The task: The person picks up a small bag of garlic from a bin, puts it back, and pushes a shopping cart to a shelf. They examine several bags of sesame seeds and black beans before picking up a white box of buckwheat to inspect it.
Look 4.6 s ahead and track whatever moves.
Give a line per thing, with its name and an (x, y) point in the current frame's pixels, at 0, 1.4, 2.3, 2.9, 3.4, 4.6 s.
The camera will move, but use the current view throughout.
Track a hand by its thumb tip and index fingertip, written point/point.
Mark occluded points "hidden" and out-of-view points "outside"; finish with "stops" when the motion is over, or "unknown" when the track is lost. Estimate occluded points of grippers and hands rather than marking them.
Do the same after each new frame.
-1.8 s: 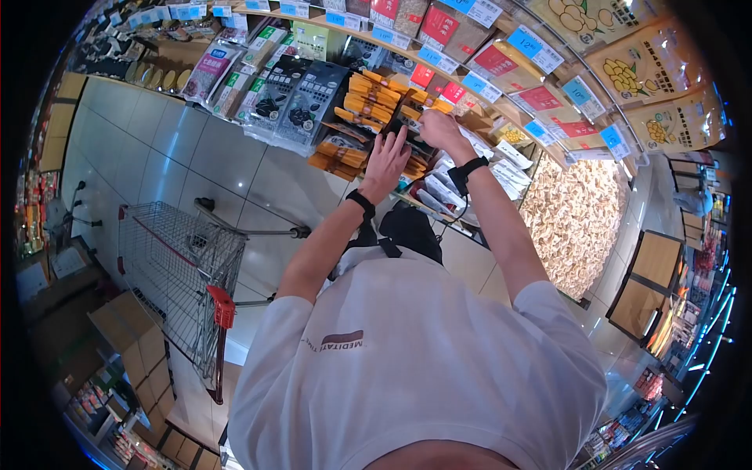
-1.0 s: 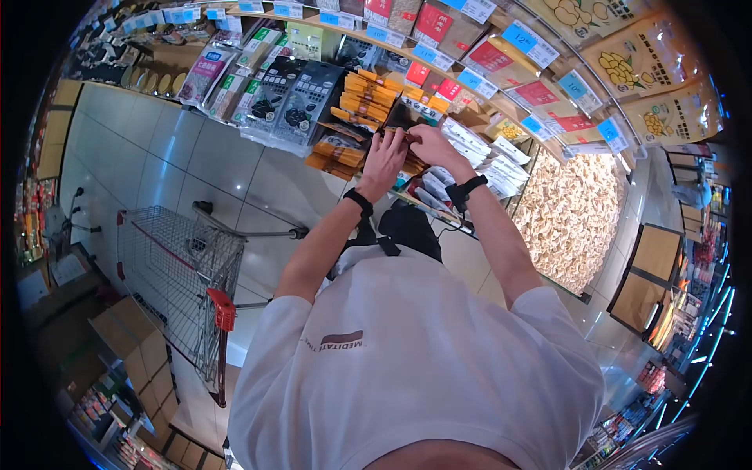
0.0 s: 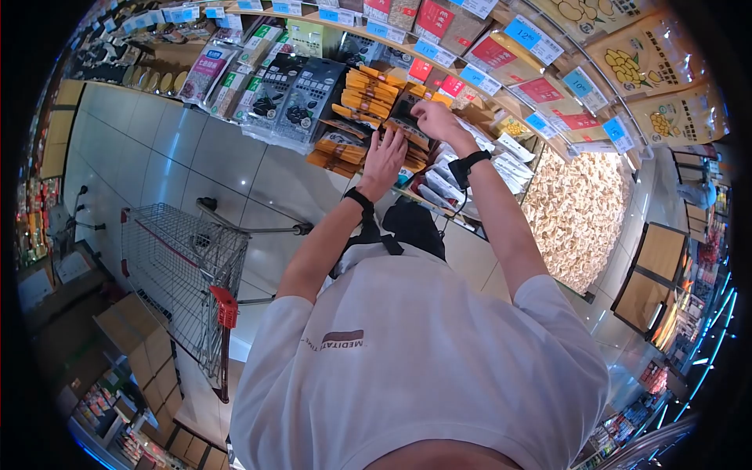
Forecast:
bunch of orange sesame seed bags: (412, 150) (402, 152) (410, 134) stops
left hand: (396, 158)/(402, 139) (394, 166)/(403, 163) (380, 141)/(401, 136) (387, 139)/(400, 135) (407, 153)/(410, 158) (430, 187)/(431, 185)
right hand: (422, 125)/(413, 111) (403, 121)/(404, 132) (420, 88)/(426, 92) (421, 85)/(431, 84) (461, 171)/(467, 176) (447, 213)/(451, 199)

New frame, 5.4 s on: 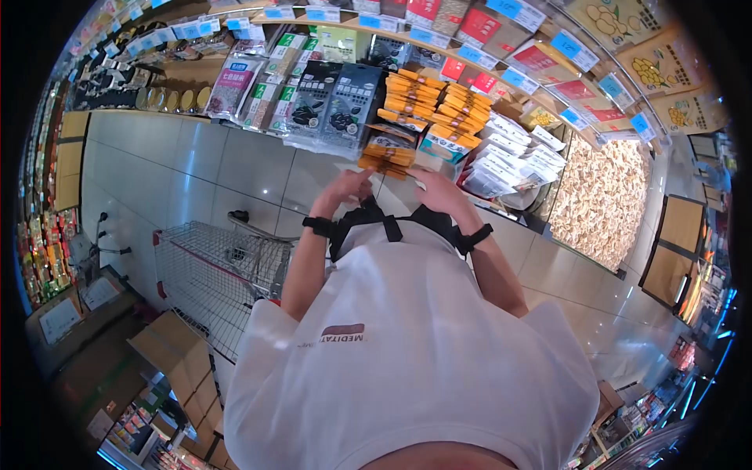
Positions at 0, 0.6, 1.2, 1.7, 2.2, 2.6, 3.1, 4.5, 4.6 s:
bunch of orange and teal sesame seed bags: (388, 154) (385, 161) (379, 163) stops
right hand: (416, 190)/(411, 173) (401, 163)/(400, 133) (393, 163)/(394, 152) (383, 173)/(382, 169) (382, 174)/(383, 177) (386, 177)/(385, 176) (384, 167)/(384, 165) (390, 167)/(392, 167) (388, 169)/(390, 169)

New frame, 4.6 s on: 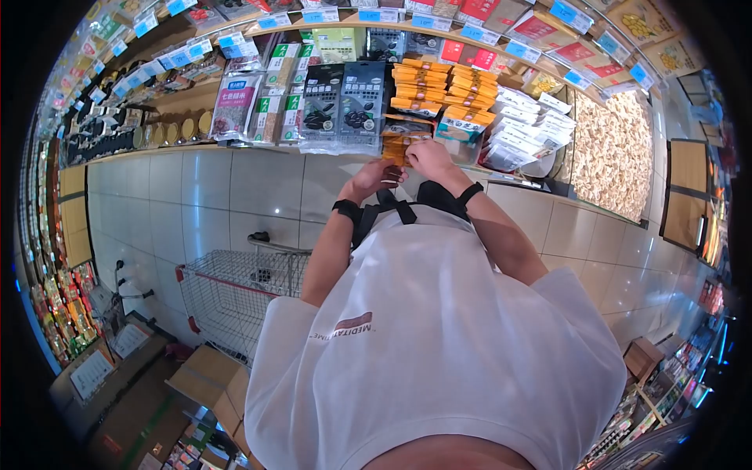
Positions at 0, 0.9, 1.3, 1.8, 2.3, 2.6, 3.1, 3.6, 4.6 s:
right hand: (412, 158)/(413, 158) (414, 153)/(411, 155) (418, 148)/(414, 145) (418, 149)/(416, 150) (413, 164)/(409, 163) (412, 164)/(408, 161) (407, 146)/(408, 145) (410, 159)/(409, 158) (424, 132)/(422, 128)

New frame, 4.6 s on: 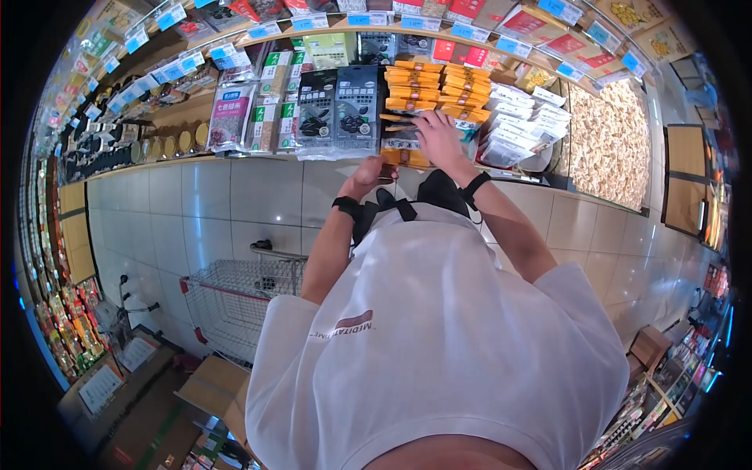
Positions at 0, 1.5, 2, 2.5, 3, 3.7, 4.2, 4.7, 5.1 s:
bunch of orange and teal sesame seed bags: (403, 152) (399, 150) (396, 145) (396, 149) (406, 141) (408, 132) (407, 125) (411, 122) (411, 119)
left hand: (386, 159)/(395, 167) (386, 156)/(397, 163) (386, 156)/(398, 161) (386, 153)/(398, 163) (388, 147)/(403, 151) (390, 128)/(403, 131) (371, 129)/(398, 142) (380, 127)/(402, 126) (377, 137)/(396, 131)
right hand: (420, 134)/(417, 129) (410, 126)/(404, 113) (411, 158)/(407, 156) (412, 162)/(408, 161) (421, 109)/(416, 94) (421, 118)/(420, 118) (419, 113)/(418, 101) (407, 72)/(417, 61) (394, 68)/(408, 72)

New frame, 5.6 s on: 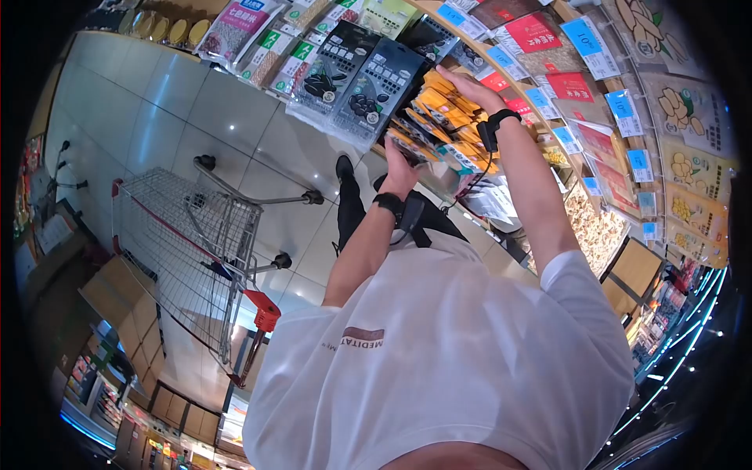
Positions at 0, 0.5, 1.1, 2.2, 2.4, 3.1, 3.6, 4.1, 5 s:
bunch of orange and teal sesame seed bags: (423, 132) (423, 131) (422, 127) (400, 146) (401, 146) (416, 132) (412, 136) (418, 141) (420, 133)
left hand: (387, 133)/(414, 129) (383, 121)/(411, 113) (391, 124)/(406, 125) (366, 147)/(378, 153) (376, 155)/(385, 152) (374, 180)/(391, 160) (387, 183)/(394, 154) (393, 184)/(396, 160) (391, 181)/(395, 163)
right hand: (439, 69)/(439, 80) (437, 70)/(437, 78) (442, 71)/(447, 78) (409, 170)/(419, 149) (399, 183)/(406, 167) (414, 148)/(420, 135) (409, 158)/(407, 151) (396, 166)/(395, 162) (403, 157)/(401, 152)

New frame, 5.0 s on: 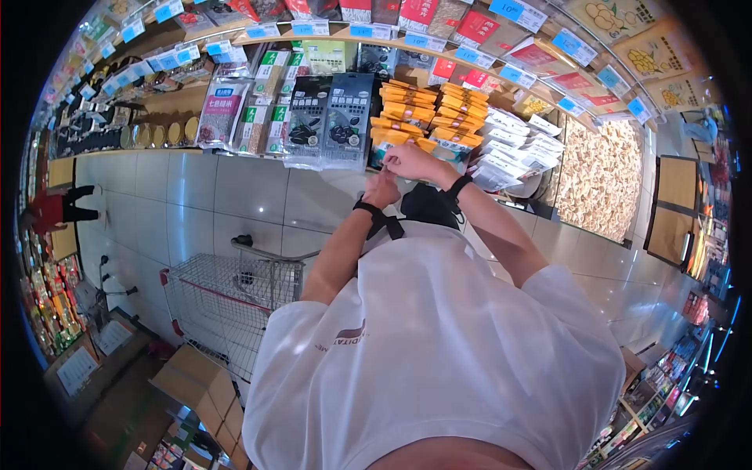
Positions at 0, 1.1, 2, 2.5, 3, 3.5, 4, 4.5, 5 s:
left hand: (392, 189)/(391, 173) (389, 187)/(389, 176) (390, 188)/(389, 173) (390, 187)/(389, 172) (389, 188)/(389, 171) (388, 188)/(389, 172) (392, 177)/(388, 171) (391, 174)/(390, 167) (371, 171)/(366, 162)
right hand: (391, 163)/(387, 160) (409, 105)/(412, 102) (406, 119)/(410, 111) (398, 133)/(403, 125) (401, 126)/(400, 123) (405, 141)/(407, 134) (404, 128)/(403, 110) (398, 131)/(398, 125) (383, 142)/(378, 128)

